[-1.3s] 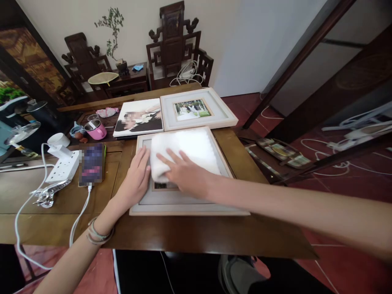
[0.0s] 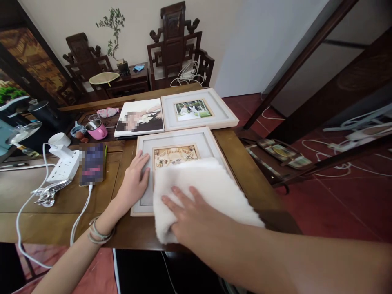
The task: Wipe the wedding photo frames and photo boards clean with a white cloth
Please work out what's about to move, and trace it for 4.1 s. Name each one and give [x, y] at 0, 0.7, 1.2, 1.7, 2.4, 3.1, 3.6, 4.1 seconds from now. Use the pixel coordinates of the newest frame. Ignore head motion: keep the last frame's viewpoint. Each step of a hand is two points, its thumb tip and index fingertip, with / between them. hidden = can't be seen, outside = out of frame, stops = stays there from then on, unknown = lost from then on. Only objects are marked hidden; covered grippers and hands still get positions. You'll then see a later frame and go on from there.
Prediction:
white fluffy cloth: [199, 194] [198, 192] [272, 156] [277, 185] [171, 132] [261, 176] [222, 132] [228, 169]
left hand: [148, 168]/[152, 156] [149, 170]/[154, 157] [151, 169]/[156, 158] [151, 169]/[157, 159] [150, 171]/[161, 158] [150, 171]/[158, 159] stops
right hand: [182, 235]/[174, 234] [197, 254]/[176, 234] [263, 184]/[236, 192] [262, 215]/[237, 219] [168, 149]/[162, 154] [255, 208]/[229, 207] [230, 146]/[214, 154] [246, 187]/[216, 189]

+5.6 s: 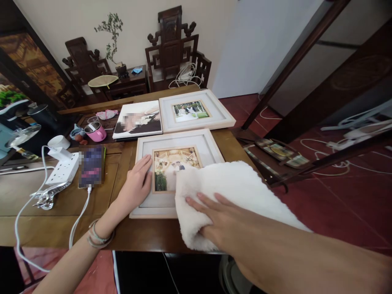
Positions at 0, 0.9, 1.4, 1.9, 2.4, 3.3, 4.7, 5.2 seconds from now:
white fluffy cloth: [224, 200] [204, 185] [200, 154] [191, 155] [193, 184] [177, 173] [195, 194] [273, 173]
left hand: [151, 172]/[154, 159] [151, 172]/[154, 159] [151, 172]/[153, 159] [151, 172]/[154, 159] [150, 172]/[154, 159] [145, 169]/[146, 150] [142, 175]/[152, 158] [143, 175]/[154, 160]
right hand: [210, 239]/[194, 229] [209, 216]/[185, 215] [194, 178]/[178, 175] [187, 180]/[170, 176] [192, 229]/[169, 210] [158, 205]/[154, 201] [182, 243]/[171, 228] [260, 207]/[240, 213]

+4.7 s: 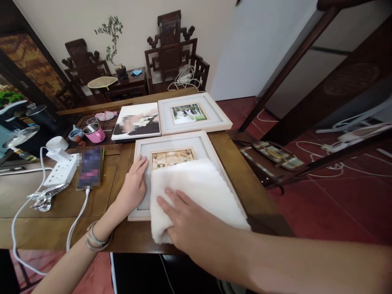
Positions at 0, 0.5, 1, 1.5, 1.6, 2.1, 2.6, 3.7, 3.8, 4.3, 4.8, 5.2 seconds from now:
white fluffy cloth: [193, 196] [268, 176] [229, 168] [160, 141] [164, 137] [220, 132] [158, 139] [226, 150] [220, 139] [242, 187] [224, 154] [231, 174]
left hand: [141, 176]/[151, 160] [142, 177]/[153, 162] [143, 177]/[154, 162] [141, 178]/[157, 166] [140, 179]/[157, 166] [141, 178]/[155, 164] [140, 179]/[156, 167] [141, 176]/[154, 163] stops
right hand: [180, 244]/[169, 230] [255, 209]/[236, 215] [223, 186]/[205, 190] [157, 154]/[149, 159] [162, 154]/[154, 157] [215, 148]/[207, 156] [155, 154]/[151, 159] [232, 170]/[212, 174] [223, 155]/[203, 158] [233, 221]/[214, 217] [223, 173]/[210, 176] [239, 196]/[218, 200]

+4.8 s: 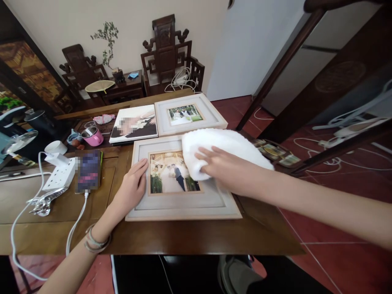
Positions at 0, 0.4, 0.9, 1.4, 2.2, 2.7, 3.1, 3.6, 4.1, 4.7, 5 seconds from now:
white fluffy cloth: [219, 154] [227, 173] [222, 157] [216, 161] [217, 190] [202, 152] [212, 183] [201, 155] [205, 164] [205, 197] [191, 151]
right hand: [219, 172]/[207, 176] [234, 194]/[214, 199] [222, 180]/[208, 182] [222, 169]/[208, 175] [228, 208]/[204, 217] [202, 178]/[184, 173] [207, 224]/[184, 206] [199, 184]/[181, 177] [201, 191]/[179, 183] [210, 245]/[179, 221] [185, 178]/[170, 172]

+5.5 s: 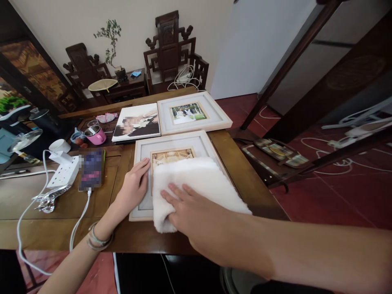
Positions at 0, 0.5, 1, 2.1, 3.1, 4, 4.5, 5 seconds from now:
white fluffy cloth: [193, 190] [173, 143] [190, 178] [220, 190] [248, 199] [229, 195] [203, 141] [218, 190]
left hand: [146, 173]/[154, 163] [144, 170]/[147, 154] [147, 171]/[151, 160] [146, 172]/[153, 163] stops
right hand: [190, 230]/[170, 216] [161, 167]/[155, 164] [185, 219]/[168, 207] [202, 237]/[196, 229] [245, 235]/[223, 231] [219, 246]/[206, 229] [201, 163]/[187, 162] [217, 227]/[190, 215]

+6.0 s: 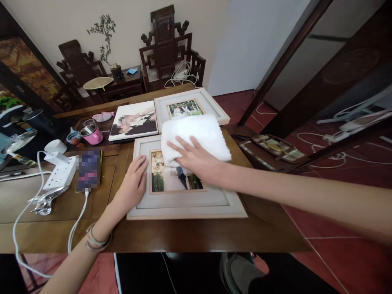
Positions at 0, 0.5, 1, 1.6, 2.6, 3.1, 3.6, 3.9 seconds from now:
white fluffy cloth: [194, 140] [202, 197] [181, 150] [165, 141] [240, 192] [156, 131] [201, 147] [227, 156]
left hand: [146, 172]/[150, 160] [146, 172]/[151, 160] [146, 172]/[150, 160] [141, 168]/[141, 151] [150, 174]/[152, 161] [145, 174]/[155, 164] [140, 177]/[153, 163] [140, 176]/[152, 162]
right hand: [194, 165]/[176, 165] [196, 237]/[177, 232] [168, 172]/[161, 172] [154, 164]/[149, 160] [208, 227]/[204, 234] [154, 151]/[151, 155] unknown

